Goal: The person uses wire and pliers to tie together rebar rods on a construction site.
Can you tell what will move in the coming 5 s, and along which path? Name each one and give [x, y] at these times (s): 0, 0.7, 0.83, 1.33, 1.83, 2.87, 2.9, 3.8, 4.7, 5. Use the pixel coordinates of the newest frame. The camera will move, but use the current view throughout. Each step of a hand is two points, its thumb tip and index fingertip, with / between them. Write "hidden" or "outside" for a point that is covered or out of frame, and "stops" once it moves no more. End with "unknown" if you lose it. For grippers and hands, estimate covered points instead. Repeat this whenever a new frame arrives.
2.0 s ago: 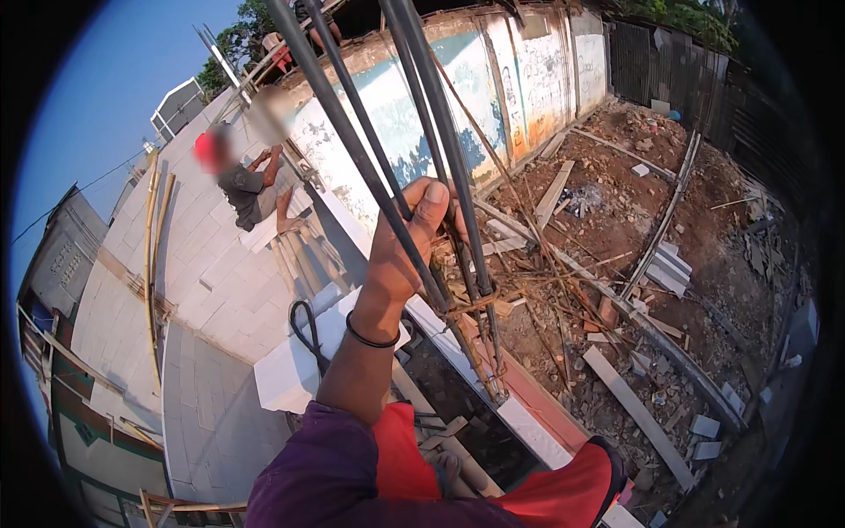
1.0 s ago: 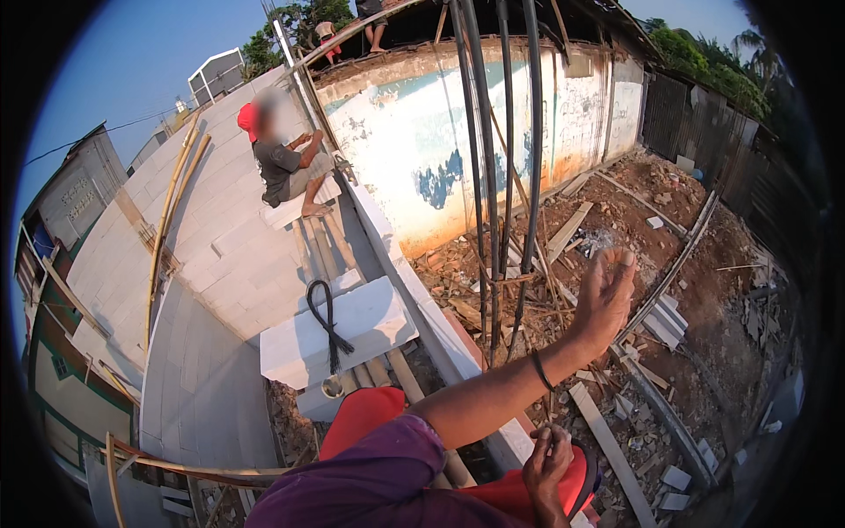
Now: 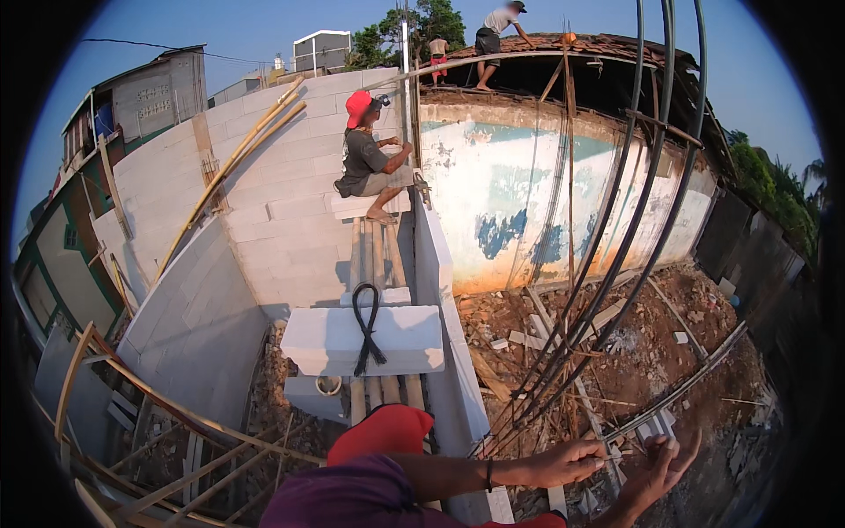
short piece of thin tie wire: [626, 455] [619, 431] [608, 425] [602, 430] [602, 429] [605, 430] [604, 431] [606, 436] [617, 431] [620, 426]
left hand: [602, 461]/[599, 470] [601, 441]/[600, 447] [592, 434]/[589, 439] [599, 435]/[593, 440] [598, 418]/[596, 441] [602, 428]/[601, 429] [602, 428]/[600, 429] [599, 427]/[597, 432] [613, 428]/[610, 432] [614, 423]/[613, 427]
right hand: [677, 441]/[693, 427] [644, 427]/[647, 415] [634, 419]/[636, 405] [609, 434]/[605, 424] [609, 432]/[608, 434] [621, 426]/[611, 431] [621, 426]/[612, 430] [627, 429]/[618, 430] stops

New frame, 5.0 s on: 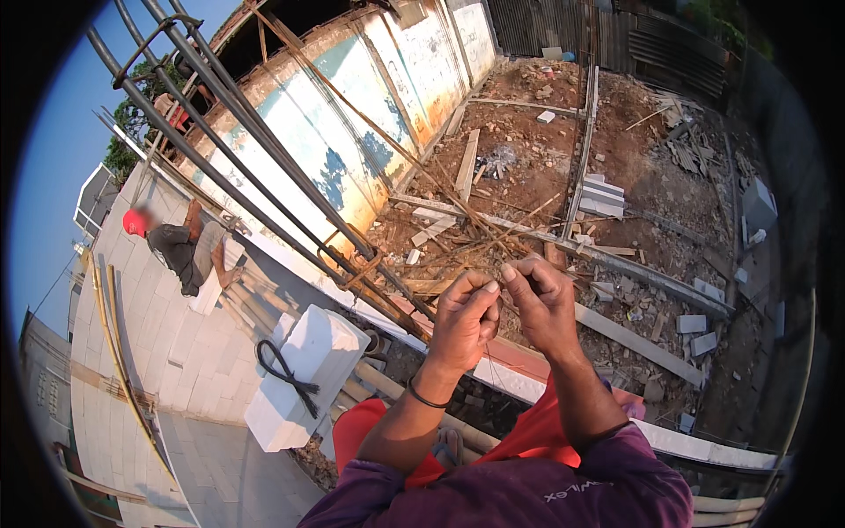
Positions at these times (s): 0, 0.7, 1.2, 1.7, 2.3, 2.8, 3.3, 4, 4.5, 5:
short piece of thin tie wire: [500, 281] [503, 291] [515, 286] [514, 301] [510, 298] [518, 295] [529, 335] hidden hidden [462, 420]
left hand: [491, 284]/[493, 288] [497, 296]/[505, 295] [505, 294]/[513, 297] [500, 305]/[518, 302] [501, 303]/[513, 306] [506, 302]/[515, 311] [497, 372]/[502, 382] [457, 427]/[466, 437] [443, 427]/[451, 433] [434, 438]/[440, 440]
right hand: [508, 271]/[505, 276] [511, 288]/[513, 293] [528, 275]/[531, 285] [520, 296]/[522, 301] [517, 296]/[520, 302] [531, 285]/[530, 293] [608, 238]/[597, 242] [684, 207]/[672, 199] [686, 210]/[676, 204] [673, 214]/[666, 208]

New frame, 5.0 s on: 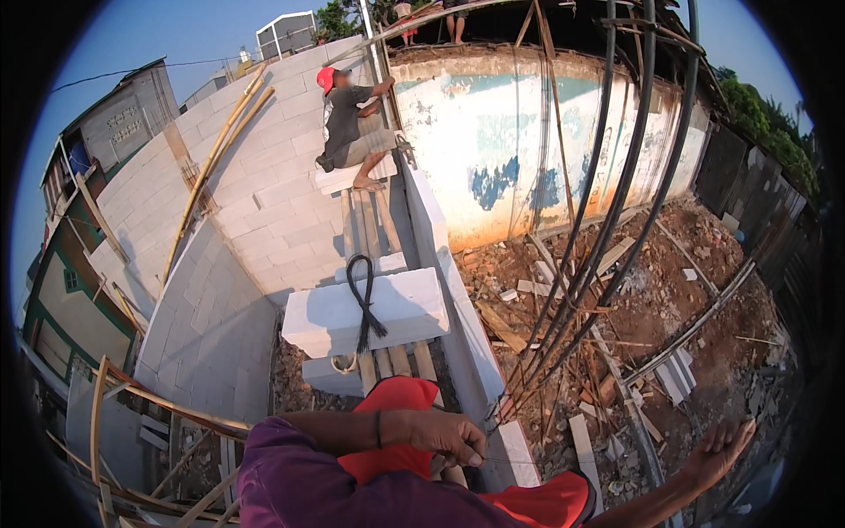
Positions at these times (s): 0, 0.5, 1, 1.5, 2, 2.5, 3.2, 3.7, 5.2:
short piece of thin tie wire: [515, 462] [516, 372] [563, 378] [552, 375] [512, 385] [497, 399] [540, 388] [573, 314] [598, 278]
left hand: [479, 459]/[477, 463] [466, 355]/[479, 357] [545, 375]/[563, 369] [544, 364]/[558, 368] [479, 295]/[498, 300] [479, 309]/[499, 318] [535, 355]/[554, 352] [509, 272]/[522, 268] [583, 275]/[582, 293]
right hand: [745, 429]/[745, 421] [699, 418]/[692, 419] [570, 394]/[584, 373] [551, 394]/[563, 382] [535, 422]/[518, 443] [500, 444]/[486, 438] [538, 407]/[541, 386] [624, 372]/[630, 364] [619, 277]/[623, 281]

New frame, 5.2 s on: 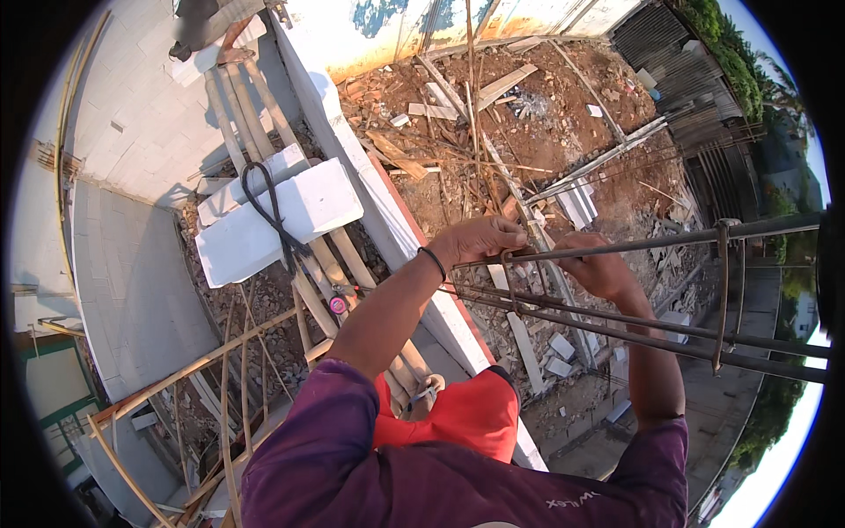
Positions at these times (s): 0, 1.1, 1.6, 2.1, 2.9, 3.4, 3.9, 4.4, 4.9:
short piece of thin tie wire: [537, 246] [532, 270] [538, 266] [536, 263] [539, 260] [539, 261] [542, 258] [529, 248] [530, 259]
left hand: [523, 236]/[519, 249] [520, 248]/[529, 254] [520, 246]/[530, 253] [519, 261]/[523, 260] [521, 254]/[527, 258] [524, 250]/[524, 257] [522, 260]/[526, 261] [517, 261]/[526, 262] [518, 267]/[527, 263]
right hand: [559, 258]/[561, 256] [550, 294]/[545, 289] [565, 287]/[558, 285] [556, 265]/[555, 262] [560, 258]/[560, 259] [561, 267]/[560, 260] [564, 261]/[567, 259] [536, 243]/[534, 236] [547, 263]/[531, 237]

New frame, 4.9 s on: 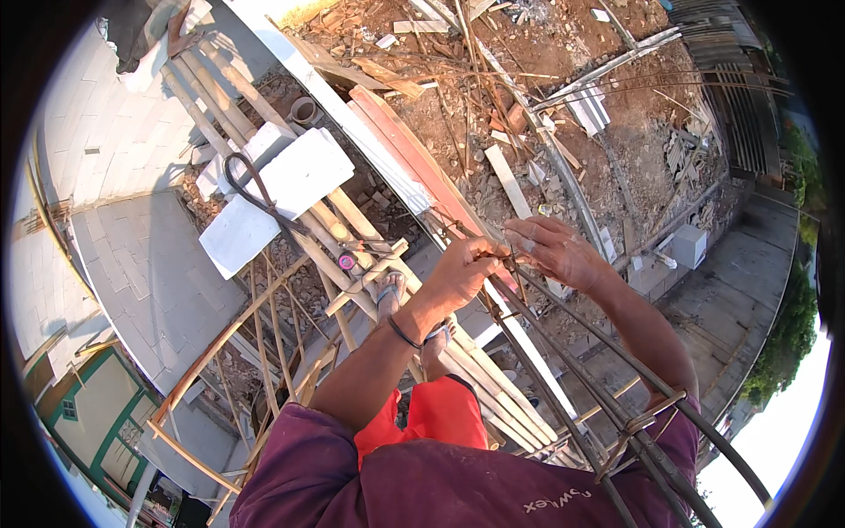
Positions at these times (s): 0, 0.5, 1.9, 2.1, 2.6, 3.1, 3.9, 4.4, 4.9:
pliers with black and orange handles: [367, 247] [367, 247] [365, 250] [371, 235] [481, 118] [604, 186] [569, 222] [566, 232] [565, 223]
left hand: [496, 266]/[508, 256] [509, 262]/[515, 257] [377, 243]/[377, 252] [389, 239]/[385, 241] [525, 149]/[530, 122] [515, 256]/[504, 252] [502, 262]/[508, 258] [501, 264]/[510, 263] [508, 244]/[506, 247]
right hand: [528, 256]/[509, 236] [533, 253]/[538, 246] [677, 248]/[668, 227] [686, 248]/[674, 229] [527, 215]/[540, 160] [636, 213]/[642, 206] [614, 220]/[599, 207] [614, 229]/[596, 216] [612, 210]/[610, 204]

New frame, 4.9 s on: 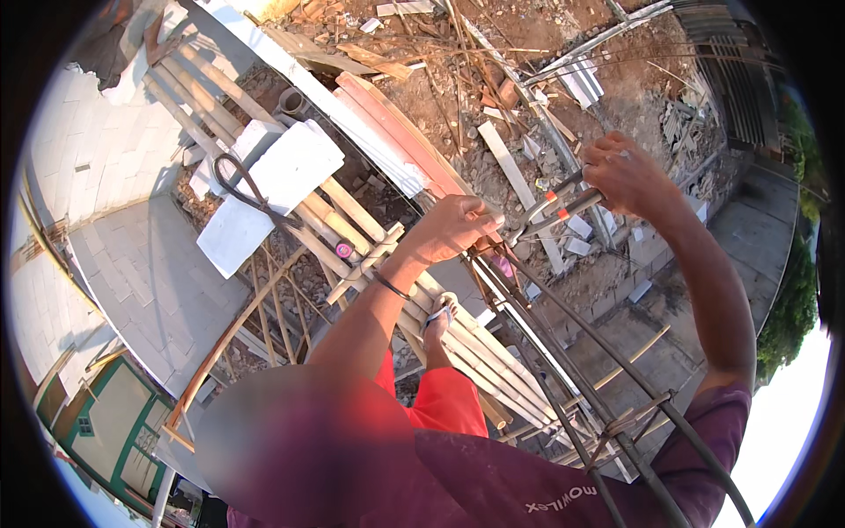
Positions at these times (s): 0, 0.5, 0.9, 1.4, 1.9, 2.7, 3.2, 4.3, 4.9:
pliers with black and orange handles: [556, 206] [555, 199] [568, 218] [566, 221] [566, 246] [583, 191] [565, 203] [618, 243] [583, 306]
left hand: [498, 231]/[496, 233] [584, 195]/[594, 209] [582, 254]/[570, 232] [555, 201]/[548, 217] [484, 223]/[499, 236] [597, 208]/[579, 194] [599, 197]/[582, 215] [416, 85]/[441, 96] [418, 227]/[433, 231]
right hand: [604, 190]/[601, 184] [594, 180]/[574, 143] [618, 234]/[606, 209] [598, 209]/[584, 177] [588, 245]/[594, 219] [621, 205]/[602, 175] [592, 176]/[588, 158] [598, 246]/[604, 235] [550, 303]/[544, 283]

